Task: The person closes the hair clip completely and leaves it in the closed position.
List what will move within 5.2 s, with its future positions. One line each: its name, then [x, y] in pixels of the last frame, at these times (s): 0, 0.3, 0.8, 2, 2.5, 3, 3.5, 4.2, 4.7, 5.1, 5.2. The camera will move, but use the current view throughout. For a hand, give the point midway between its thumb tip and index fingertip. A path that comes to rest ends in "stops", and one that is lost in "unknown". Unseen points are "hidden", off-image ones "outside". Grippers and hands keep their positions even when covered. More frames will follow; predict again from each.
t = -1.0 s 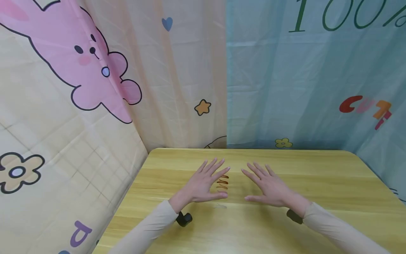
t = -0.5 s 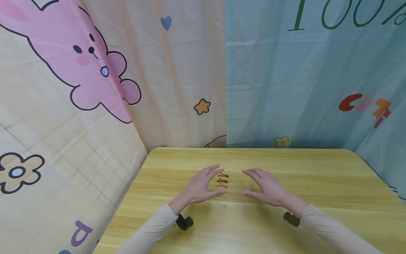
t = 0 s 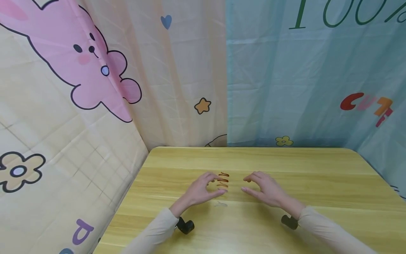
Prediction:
white snap hair clip: [221, 204] [221, 204] [221, 204] [222, 204] [222, 205] [223, 205] [223, 205] [229, 200] [230, 198] stops
left hand: [221, 186] [221, 192] [218, 203] [216, 209] [216, 209] [216, 209] [218, 208] [223, 203] [226, 202] stops
right hand: [242, 186] [242, 189] [241, 193] [239, 197] [237, 196] stops

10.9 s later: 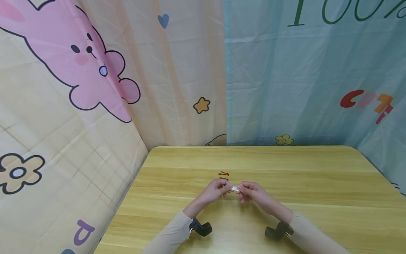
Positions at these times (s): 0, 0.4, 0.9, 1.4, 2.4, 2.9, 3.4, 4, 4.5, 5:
white snap hair clip: [235, 189] [235, 189] [236, 190] [236, 191] [237, 193] [239, 196] [241, 197] stops
left hand: [231, 190] [231, 190] [231, 191] [231, 191] [224, 190] [222, 190] stops
right hand: [237, 192] [237, 193] [239, 191] [240, 192] [242, 194] [243, 196] stops

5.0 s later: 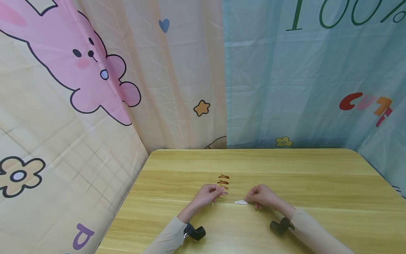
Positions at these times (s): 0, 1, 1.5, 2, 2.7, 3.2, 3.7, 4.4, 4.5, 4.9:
yellow snap hair clip: hidden [223, 199] [223, 199] [223, 199] [223, 199] [223, 199] [225, 199] [232, 197] [233, 196] [235, 196]
left hand: [221, 194] [218, 196] [217, 200] [218, 202] [217, 202] [217, 202] [219, 201] [227, 198] [228, 198] [231, 199]
right hand: [245, 201] [245, 200] [244, 199] [244, 199] [244, 200] [244, 200] [244, 200] [240, 198] stops

